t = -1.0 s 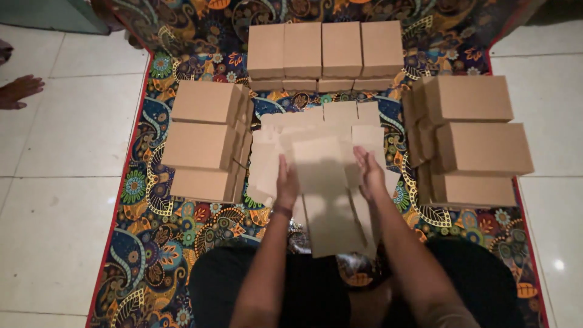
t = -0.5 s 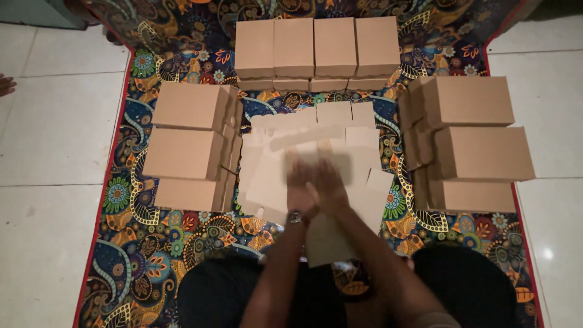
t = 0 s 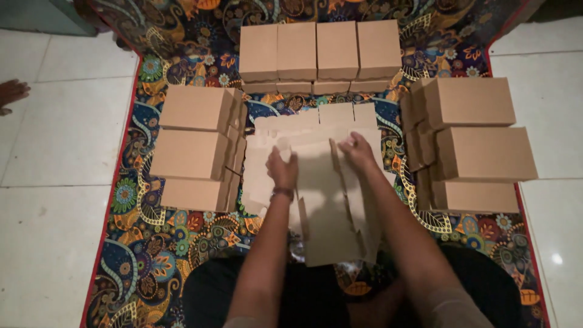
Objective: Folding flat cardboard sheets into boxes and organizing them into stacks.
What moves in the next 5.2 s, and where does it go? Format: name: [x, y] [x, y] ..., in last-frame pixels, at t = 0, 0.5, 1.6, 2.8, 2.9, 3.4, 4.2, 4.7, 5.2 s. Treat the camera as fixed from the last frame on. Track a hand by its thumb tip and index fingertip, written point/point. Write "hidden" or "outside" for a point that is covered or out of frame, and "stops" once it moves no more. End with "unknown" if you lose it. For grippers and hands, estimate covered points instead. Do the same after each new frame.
die-cut cardboard box blank: [324, 199] [325, 191] [330, 185] [329, 192] [328, 195] [330, 194] [327, 194] [323, 188] [322, 193]
left hand: [296, 151]/[277, 143] [318, 150]/[301, 141] [305, 215]/[298, 212] [317, 234]/[315, 233] [317, 235]/[316, 235] [318, 239]/[312, 238] [353, 258]/[345, 258] [345, 258]/[336, 257] [338, 252]/[340, 249]
right hand: [337, 143]/[350, 132] [324, 150]/[327, 140] [318, 250]/[319, 242] [323, 231]/[318, 233] [319, 237]/[316, 238] [320, 238]/[313, 232] [347, 234]/[353, 232] [366, 226]/[368, 218] [344, 236]/[347, 227]

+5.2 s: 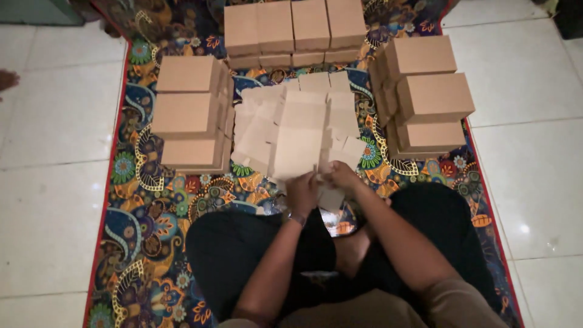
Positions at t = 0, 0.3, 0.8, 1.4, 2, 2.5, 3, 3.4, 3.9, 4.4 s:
die-cut cardboard box blank: [300, 136] [298, 135] [298, 134] [300, 137] [297, 138] [305, 146] [322, 162] [321, 155] stops
left hand: [315, 178]/[317, 177] [318, 176]/[319, 173] [319, 173]/[321, 171] [315, 167]/[313, 161] [310, 163]/[302, 146] [302, 164]/[293, 151] [292, 166]/[294, 168] [292, 168]/[295, 172] [292, 165]/[295, 176] [290, 165]/[295, 177]
right hand: [322, 175]/[324, 169] [323, 173]/[324, 167] [319, 173]/[323, 164] [323, 173]/[324, 169] [286, 131]/[301, 133] [302, 143]/[302, 145] [296, 166]/[295, 169] stops

